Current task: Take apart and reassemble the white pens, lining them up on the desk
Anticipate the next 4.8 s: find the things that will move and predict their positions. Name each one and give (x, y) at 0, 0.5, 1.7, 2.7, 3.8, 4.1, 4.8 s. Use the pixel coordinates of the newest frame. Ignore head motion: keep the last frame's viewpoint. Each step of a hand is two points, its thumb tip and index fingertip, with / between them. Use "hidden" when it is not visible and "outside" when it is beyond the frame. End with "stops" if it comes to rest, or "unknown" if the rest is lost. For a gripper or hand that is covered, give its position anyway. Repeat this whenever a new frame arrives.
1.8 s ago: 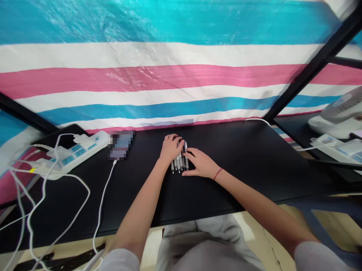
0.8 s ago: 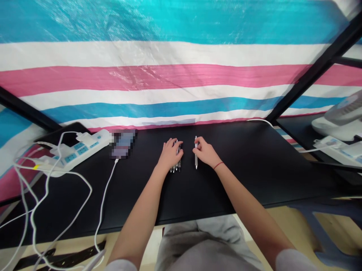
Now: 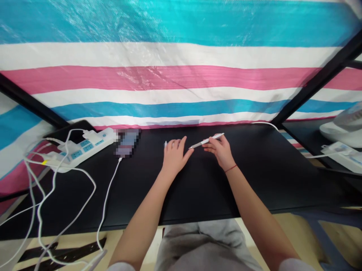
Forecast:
white pen with grey grip: (206, 141) (209, 141) (202, 149) (201, 143) stops
bunch of white pens: (169, 154) (162, 152) stops
left hand: (193, 151)/(187, 139) (172, 150)/(172, 142) (188, 150)/(189, 151) (184, 145)/(186, 144) stops
right hand: (209, 138)/(213, 138) (211, 138)/(215, 138) (207, 144)/(210, 150) (212, 143)/(212, 140) stops

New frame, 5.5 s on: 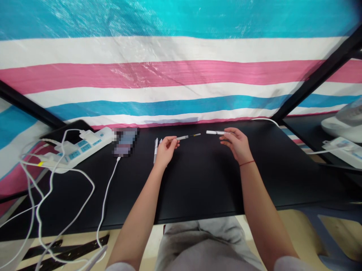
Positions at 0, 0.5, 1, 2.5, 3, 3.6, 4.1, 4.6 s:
white pen with grey grip: (206, 133) (202, 137) (200, 140) (199, 141) (199, 141) (204, 145) (202, 152) (203, 153)
left hand: (178, 139)/(177, 138) (181, 141)/(181, 140) (183, 142)/(183, 141) (183, 142)/(182, 142) (182, 141)/(182, 144) (205, 158)/(203, 152) (205, 157)/(202, 156) (205, 157)/(201, 157)
right hand: (224, 134)/(226, 132) (218, 137)/(219, 133) (212, 141)/(212, 136) (212, 139)/(211, 143) (210, 141)/(210, 141) (204, 144)/(207, 130) (202, 145)/(203, 134) (201, 146)/(202, 135)

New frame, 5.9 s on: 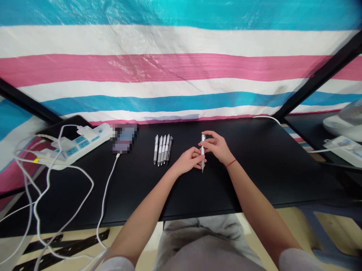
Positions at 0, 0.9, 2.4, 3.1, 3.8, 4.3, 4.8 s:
white pen with grey grip: (203, 152) (202, 151) (202, 133) stops
dark grey pen: (170, 150) (170, 150) (170, 150) (170, 149) (195, 146) (200, 140) (201, 134)
left hand: (207, 155)/(201, 156) (207, 155)/(201, 155) (192, 143)/(195, 146) (177, 143)/(176, 144) (195, 148)/(193, 147) (194, 147)/(194, 148) (191, 139)/(194, 135)
right hand: (202, 143)/(202, 134) (202, 142)/(201, 133) (202, 138)/(205, 142) (203, 137)/(206, 143) (200, 138)/(200, 142) (206, 134)/(206, 138) (213, 129)/(213, 126)

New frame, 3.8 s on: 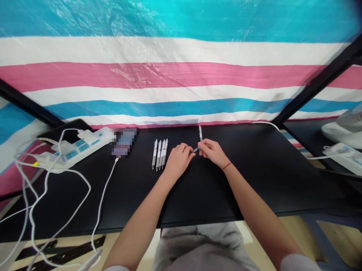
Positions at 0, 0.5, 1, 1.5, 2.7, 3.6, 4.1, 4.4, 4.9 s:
dark grey pen: (193, 151) (198, 146) (199, 140) (199, 137) (200, 138) (199, 138) (204, 131) (205, 131) (203, 134)
left hand: (194, 154)/(192, 152) (193, 152)/(193, 153) (190, 145)/(193, 140) (186, 138)/(188, 137) (188, 139)/(189, 138) (186, 138)/(188, 137) (182, 136)/(183, 135) stops
right hand: (199, 143)/(199, 148) (205, 140)/(204, 144) (211, 135)/(211, 131) (208, 135)/(207, 134) (210, 133)/(211, 136) (210, 134)/(208, 138) (219, 133)/(219, 130) (222, 129)/(223, 130) (219, 131)/(220, 131)

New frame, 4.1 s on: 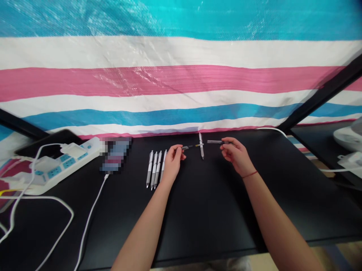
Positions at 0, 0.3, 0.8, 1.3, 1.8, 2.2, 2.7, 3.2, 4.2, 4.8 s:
dark grey pen: (206, 143) (208, 143) (205, 146) (204, 146) (203, 147) (203, 147) (202, 149) (202, 148) (203, 149) (210, 163)
left hand: (181, 148)/(182, 147) (183, 149)/(181, 145) (183, 149)/(182, 147) (185, 150)/(183, 147) (188, 151)/(187, 149) (187, 150)/(188, 148) (188, 151)/(188, 148) (187, 150)/(187, 148) (189, 150)/(190, 157) (214, 169)/(213, 169)
right hand: (223, 145)/(223, 140) (226, 141)/(227, 140) (224, 143)/(224, 142) (223, 143)/(224, 142) (218, 146)/(217, 144) (218, 147)/(216, 143) (218, 146)/(216, 153) (219, 147)/(218, 146) (219, 146)/(217, 146) (209, 154)/(209, 143)

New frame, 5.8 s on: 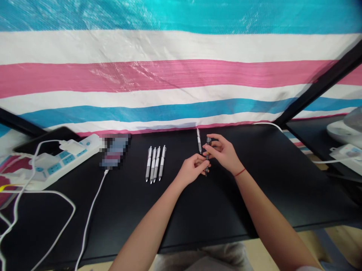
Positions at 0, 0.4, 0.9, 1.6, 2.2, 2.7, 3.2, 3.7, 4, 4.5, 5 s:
dark grey pen: (207, 157) (207, 156) (207, 156) (207, 157) (207, 157) (188, 141) (208, 141) (204, 142) stops
white pen with grey grip: (162, 163) (162, 163) (162, 163) (162, 163) (162, 163) (162, 163) (162, 163) (162, 163) (160, 162) (174, 159) (191, 162)
left hand: (210, 162)/(207, 163) (210, 162)/(206, 163) (211, 162)/(206, 163) (211, 162)/(206, 163) (210, 162)/(206, 163) (197, 151)/(193, 150) (194, 150)/(194, 147) (197, 155)/(196, 148) (175, 151)/(176, 149) (175, 161)/(175, 159) (189, 168)/(186, 165)
right hand: (207, 147)/(207, 137) (207, 146)/(208, 135) (207, 147)/(207, 136) (207, 147)/(208, 136) (208, 147)/(208, 135) (198, 154)/(198, 146) (210, 148)/(211, 151) (206, 147)/(207, 151) (206, 147)/(207, 149) (195, 152)/(195, 151) (201, 159)/(204, 165)

